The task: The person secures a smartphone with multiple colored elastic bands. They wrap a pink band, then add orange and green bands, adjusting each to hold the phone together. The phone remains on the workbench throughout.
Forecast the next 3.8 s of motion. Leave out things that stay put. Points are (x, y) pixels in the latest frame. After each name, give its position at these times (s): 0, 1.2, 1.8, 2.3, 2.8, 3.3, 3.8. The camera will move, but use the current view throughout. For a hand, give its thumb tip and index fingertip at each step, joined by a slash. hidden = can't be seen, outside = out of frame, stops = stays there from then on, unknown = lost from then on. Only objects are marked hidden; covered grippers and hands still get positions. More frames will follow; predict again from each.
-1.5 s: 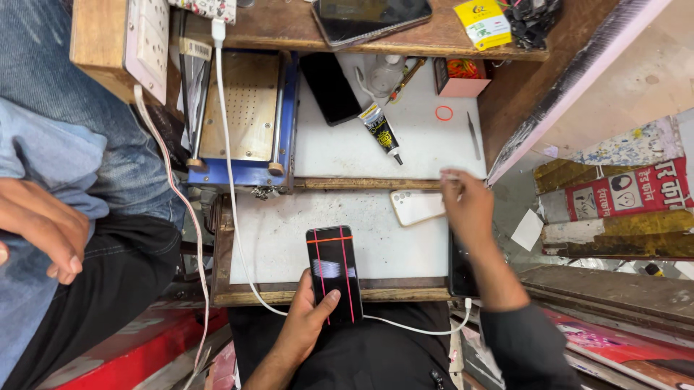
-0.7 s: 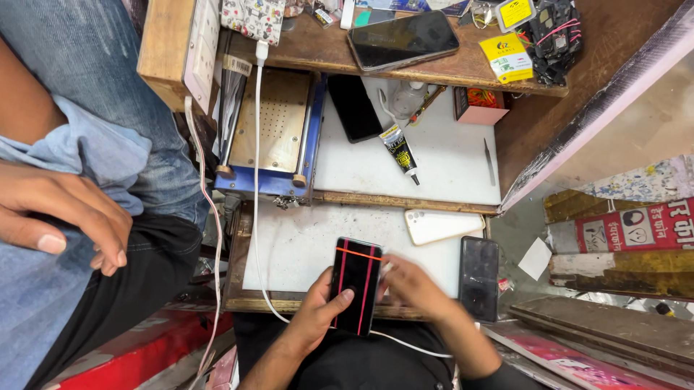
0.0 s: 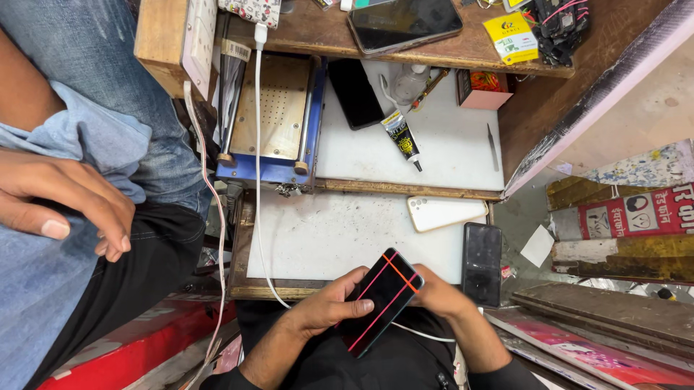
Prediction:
black smartphone wrapped in elastic bands: (380, 302) (386, 268) (346, 246) (380, 255) (369, 238) (367, 252) (368, 254)
orange elastic band: hidden (400, 250) (379, 247) (393, 253) (368, 234) (372, 236) (373, 241)
left hand: (372, 304)/(385, 285) (368, 278)/(382, 266) (343, 250)/(345, 231) (366, 263)/(372, 253) (358, 249)/(355, 232) (364, 252)/(350, 229) (364, 251)/(351, 233)
right hand: (398, 293)/(392, 291) (469, 241)/(421, 217) (432, 259)/(439, 262) (464, 212)/(405, 214) (377, 256)/(378, 238) (398, 246)/(393, 243) (397, 253)/(392, 250)

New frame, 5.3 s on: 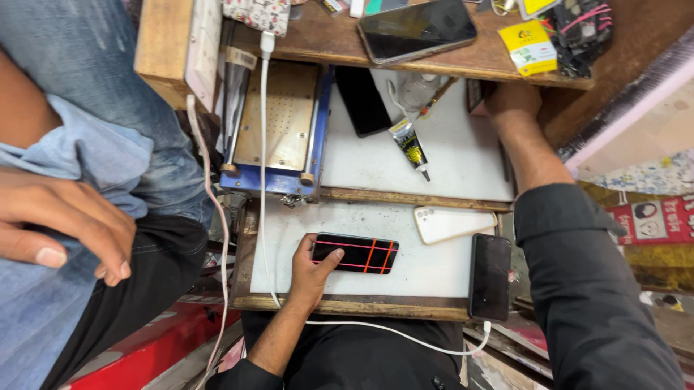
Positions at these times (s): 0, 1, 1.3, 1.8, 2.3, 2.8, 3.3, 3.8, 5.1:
yellow-green elastic band: hidden (467, 165) (444, 191) (406, 235) stops
bunch of red-orange elastic bands: hidden (469, 177) (424, 237) (415, 245) (436, 218) (410, 246) (462, 188) hidden hidden
left hand: (340, 251)/(331, 238) (341, 255)/(333, 242) (338, 255)/(330, 240) (320, 247)/(312, 231) (321, 248)/(313, 233) (321, 248)/(314, 235) stops
right hand: (490, 81)/(500, 73) (477, 172)/(472, 168) (430, 232)/(429, 227) (422, 243)/(423, 236) (439, 222)/(434, 219) (411, 246)/(413, 239) (468, 186)/(469, 182) (502, 91)/(503, 77) (414, 237)/(410, 233)

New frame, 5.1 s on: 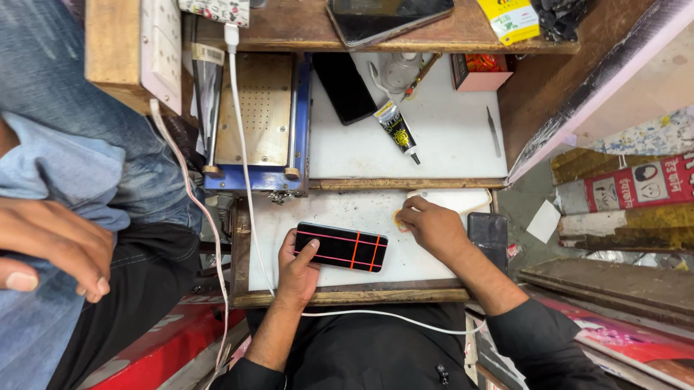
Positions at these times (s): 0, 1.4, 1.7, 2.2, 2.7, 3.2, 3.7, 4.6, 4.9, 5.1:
black smartphone wrapped in elastic bands: (340, 247) (334, 253) (330, 257) (359, 278) (367, 309) (326, 256) (349, 261) (348, 254) (360, 235) (365, 256)
orange elastic band: (355, 249) (348, 261) (341, 269) (358, 296) (351, 325) (326, 276) hidden hidden hidden (362, 274)
orange elastic band: (400, 221) (400, 220) (408, 216) (390, 253) (393, 263) (380, 239) hidden hidden (368, 228) (373, 229)
left hand: (316, 243)/(309, 231) (312, 245)/(307, 232) (315, 243)/(312, 234) (355, 253)/(364, 244) (382, 303)/(382, 289) (321, 236)/(325, 223) (372, 257)/(376, 246) (373, 251)/(375, 243) (366, 237)/(362, 228) (367, 238)/(370, 225)
right hand: (404, 224)/(400, 220) (400, 227)/(399, 223) (411, 221)/(410, 221) (391, 243)/(386, 248) (425, 239)/(403, 251) (481, 231)/(472, 252) (390, 309)/(379, 255) (393, 266)/(384, 227) (391, 267)/(390, 257) (397, 242)/(397, 231)

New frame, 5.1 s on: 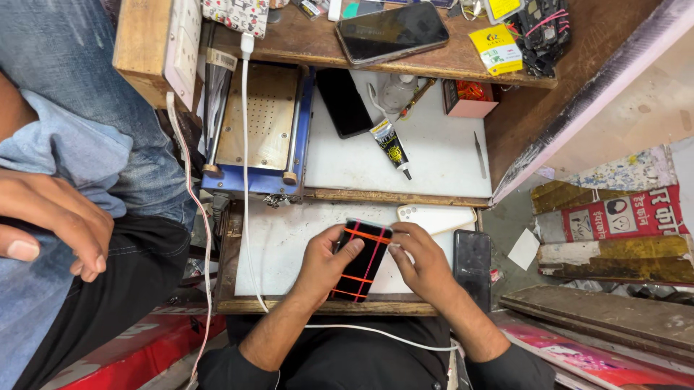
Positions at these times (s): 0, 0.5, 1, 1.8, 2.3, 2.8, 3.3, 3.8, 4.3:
black smartphone wrapped in elastic bands: (359, 261) (367, 282) (366, 281) (337, 275) (340, 269) (352, 279) (358, 309) (315, 249) (351, 263)
orange elastic band: (355, 278) (365, 300) (364, 299) (337, 290) (346, 284) (351, 298) (347, 330) (314, 273) hidden
orange elastic band: (368, 235) (370, 244) (371, 244) (339, 237) (340, 230) (362, 240) (389, 288) (318, 219) hidden
yellow-green elastic band: (388, 232) (388, 232) (388, 232) (388, 232) (387, 233) (394, 244) (402, 258) (371, 246) (358, 256)
left hand: (361, 244)/(364, 232) (363, 250)/(371, 245) (364, 253)/(370, 246) (344, 253)/(346, 242) (337, 274)/(339, 253) (349, 275)/(356, 261) (356, 310)/(366, 298) (307, 256)/(314, 241) (344, 273)/(355, 262)
right hand: (390, 249)/(390, 238) (395, 242)/(391, 228) (397, 238)/(393, 231) (400, 228)/(397, 227) (385, 241)/(388, 236) (373, 269)/(363, 267) (424, 241)/(397, 256) (456, 245)/(459, 266) (385, 286)/(363, 249)

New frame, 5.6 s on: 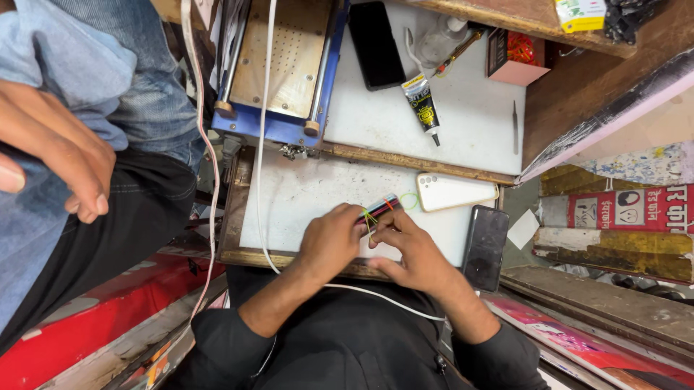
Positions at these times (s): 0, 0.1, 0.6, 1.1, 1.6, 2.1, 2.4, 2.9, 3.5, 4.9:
black smartphone wrapped in elastic bands: (369, 214) (365, 216) (367, 229) (374, 239) (379, 238) (378, 248) (378, 249) (367, 256) (368, 259) (376, 239)
orange elastic band: hidden (355, 238) (365, 249) (374, 257) (380, 256) (377, 265) (378, 267) (364, 273) (367, 275) (391, 255)
orange elastic band: (389, 205) (384, 194) (377, 189) (384, 197) (386, 199) (379, 207) (380, 210) (374, 214) (371, 216) (349, 212)
yellow-green elastic band: (369, 219) (367, 211) (372, 214) (379, 223) (381, 222) (377, 230) (378, 231) (374, 236) (371, 238) (364, 227)
left hand: (359, 228)/(362, 214) (358, 220)/(359, 210) (362, 223)/(370, 216) (371, 232)/(380, 224) (376, 237)/(381, 227) (351, 231)/(358, 220) (352, 228)/(356, 222) (358, 233)/(363, 211) (361, 238)/(362, 208) (364, 240)/(371, 226)
right hand: (369, 267)/(374, 244) (380, 244)/(386, 234) (402, 225)/(403, 216) (405, 226)/(406, 224) (408, 228)/(416, 210) (398, 231)/(401, 199) (399, 236)/(403, 199) (396, 241)/(398, 204) (395, 237)/(395, 209) (439, 234)/(413, 239)

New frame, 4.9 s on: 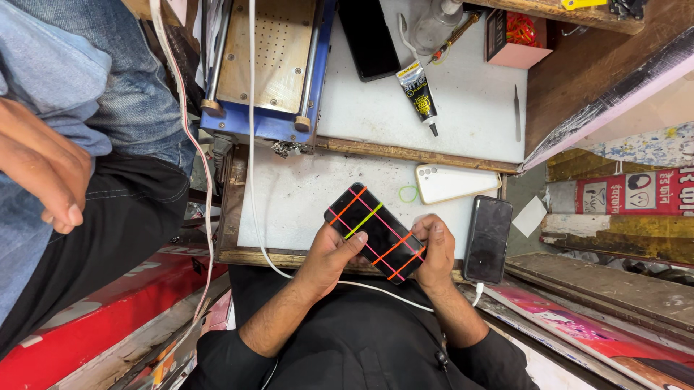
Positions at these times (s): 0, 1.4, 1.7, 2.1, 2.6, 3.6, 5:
black smartphone wrapped in elastic bands: (375, 233) (361, 222) (374, 230) (356, 212) (353, 212) (377, 231) (355, 212)
orange elastic band: (391, 249) (382, 232) (394, 242) (380, 218) (378, 213) (401, 245) (385, 210)
orange elastic band: (347, 207) (322, 203) (336, 209) (317, 204) (316, 209) (340, 211) (318, 212)
yellow-green elastic band: (363, 221) (342, 211) (356, 219) (338, 208) (339, 209) (361, 220) (339, 211)
left hand: (363, 235)/(370, 221) (344, 224)/(359, 227) (358, 234)/(375, 234) (345, 224)/(362, 222) (346, 225)/(359, 216) (364, 239)/(381, 238) (352, 226)/(364, 220)
right hand: (440, 226)/(414, 232) (440, 209)/(413, 213) (453, 212)/(427, 228) (405, 222)/(409, 196) (393, 243)/(412, 192) (444, 214)/(416, 219) (385, 236)/(409, 194)

